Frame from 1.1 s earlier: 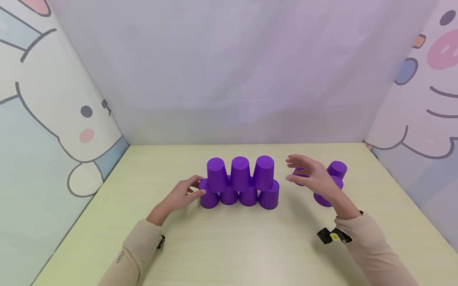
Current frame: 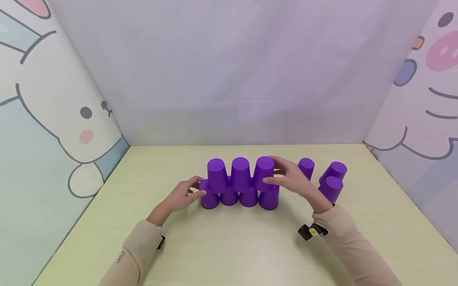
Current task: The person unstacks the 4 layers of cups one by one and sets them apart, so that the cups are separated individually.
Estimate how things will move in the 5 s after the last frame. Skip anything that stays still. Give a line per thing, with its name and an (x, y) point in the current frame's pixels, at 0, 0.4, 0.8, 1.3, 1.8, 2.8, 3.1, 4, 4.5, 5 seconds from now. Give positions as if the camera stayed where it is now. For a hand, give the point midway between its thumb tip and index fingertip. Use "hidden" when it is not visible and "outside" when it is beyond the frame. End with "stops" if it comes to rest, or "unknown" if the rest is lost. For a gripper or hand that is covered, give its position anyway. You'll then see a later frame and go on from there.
purple plastic cup: (263, 173) (263, 174) (265, 173) (273, 173) (285, 172) (315, 171) (323, 172) (343, 172) (355, 174) (368, 179)
right hand: (265, 170) (263, 172) (266, 172) (274, 171) (287, 170) (318, 170) (327, 170) (350, 172) (361, 175) (376, 180)

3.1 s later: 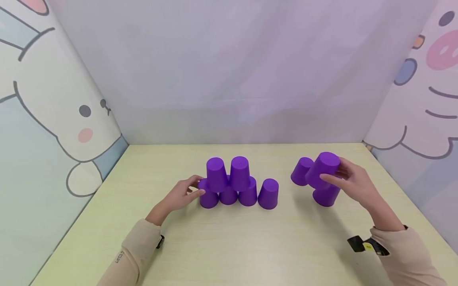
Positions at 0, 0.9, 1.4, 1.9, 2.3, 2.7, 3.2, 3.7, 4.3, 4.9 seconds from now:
purple plastic cup: (323, 171) (343, 171) (354, 173) (367, 178) (369, 184) (368, 189) (364, 194) stops
right hand: (327, 169) (350, 171) (361, 174) (376, 179) (377, 185) (375, 189) (372, 193) (369, 193) (375, 183) (368, 177)

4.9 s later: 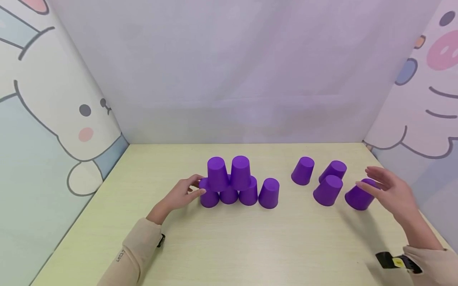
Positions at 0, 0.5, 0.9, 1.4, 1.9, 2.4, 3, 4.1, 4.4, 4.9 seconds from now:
right hand: (369, 177) (356, 173) (343, 171) (328, 165) (311, 162) (297, 162) (283, 163) (262, 160) (257, 161) (251, 161)

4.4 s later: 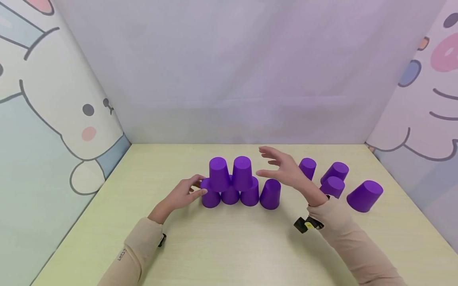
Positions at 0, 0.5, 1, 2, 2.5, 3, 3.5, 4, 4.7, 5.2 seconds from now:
purple plastic cup: (242, 173) (242, 173) (242, 173) (243, 172) (247, 173) (258, 176) (268, 182) (280, 188) (293, 193) (302, 199)
right hand: (259, 161) (252, 161) (246, 161) (244, 165) (249, 166) (261, 170) (273, 174) (285, 180) (300, 187) (311, 193)

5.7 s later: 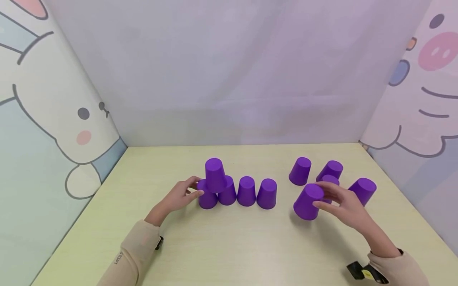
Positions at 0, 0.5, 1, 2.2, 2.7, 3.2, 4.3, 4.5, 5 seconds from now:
right hand: (318, 196) (323, 196) (327, 195) (332, 185) (320, 176) (299, 167) (266, 158) (261, 158) (248, 157)

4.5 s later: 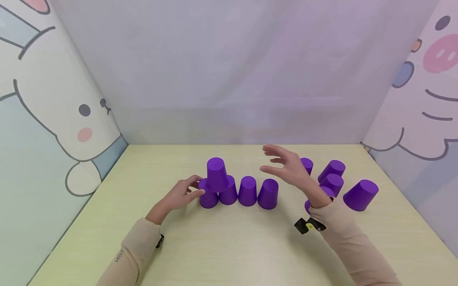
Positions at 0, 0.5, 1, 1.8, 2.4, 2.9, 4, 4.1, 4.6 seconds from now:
purple plastic cup: (217, 174) (217, 174) (217, 174) (217, 174) (217, 174) (217, 174) (222, 172) (223, 172) (232, 172)
right hand: (263, 158) (251, 157) (239, 159) (227, 159) (221, 160) (214, 164) (219, 165) (221, 165) (232, 165)

